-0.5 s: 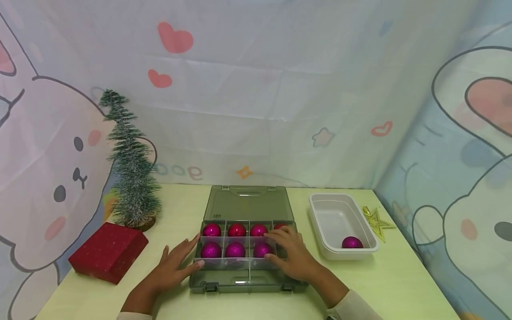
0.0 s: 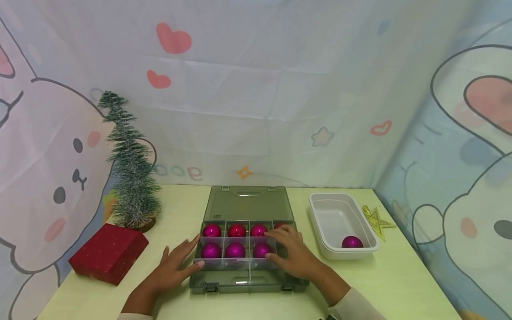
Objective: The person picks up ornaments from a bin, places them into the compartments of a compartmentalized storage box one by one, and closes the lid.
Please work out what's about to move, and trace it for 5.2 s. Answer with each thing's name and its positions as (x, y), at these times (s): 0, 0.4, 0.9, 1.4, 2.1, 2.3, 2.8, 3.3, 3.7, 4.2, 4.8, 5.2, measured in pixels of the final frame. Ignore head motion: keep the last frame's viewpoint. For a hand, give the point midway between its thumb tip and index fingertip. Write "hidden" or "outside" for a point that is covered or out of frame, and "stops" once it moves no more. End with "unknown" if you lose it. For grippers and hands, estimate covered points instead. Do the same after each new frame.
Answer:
magenta ball ornament: (352, 244) (352, 244) (352, 244) (352, 244) (352, 244) (352, 244) (352, 243) (350, 243) (345, 237) (338, 230) (336, 222) (339, 216)
right hand: (263, 240) (269, 233) (288, 224) (305, 219) (330, 219) (333, 222) (334, 228) (335, 232) (334, 227) (330, 219) (331, 215) (330, 214)

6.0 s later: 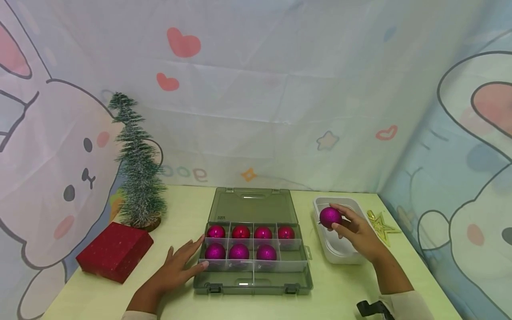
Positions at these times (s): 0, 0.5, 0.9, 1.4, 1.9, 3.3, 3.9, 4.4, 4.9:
magenta ball ornament: (330, 218) (315, 224) (304, 233) (297, 240) (293, 247) (289, 251) stops
right hand: (325, 213) (308, 220) (298, 229) (293, 236) (289, 241) (286, 223) (289, 219) stops

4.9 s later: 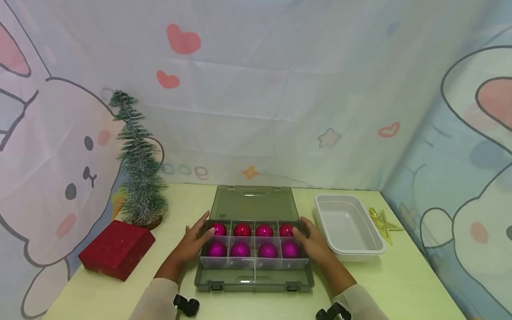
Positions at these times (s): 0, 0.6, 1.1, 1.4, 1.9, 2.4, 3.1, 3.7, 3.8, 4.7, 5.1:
translucent gray storage box lid: (254, 203) (255, 199) (254, 193) (255, 190) (256, 188) (256, 193) (256, 196) (255, 222) (254, 227) (255, 243) (254, 243)
right hand: (293, 219) (293, 218) (293, 217) (293, 217) (293, 216) (291, 212) (293, 205) (301, 222) (300, 229) (294, 259) (292, 267)

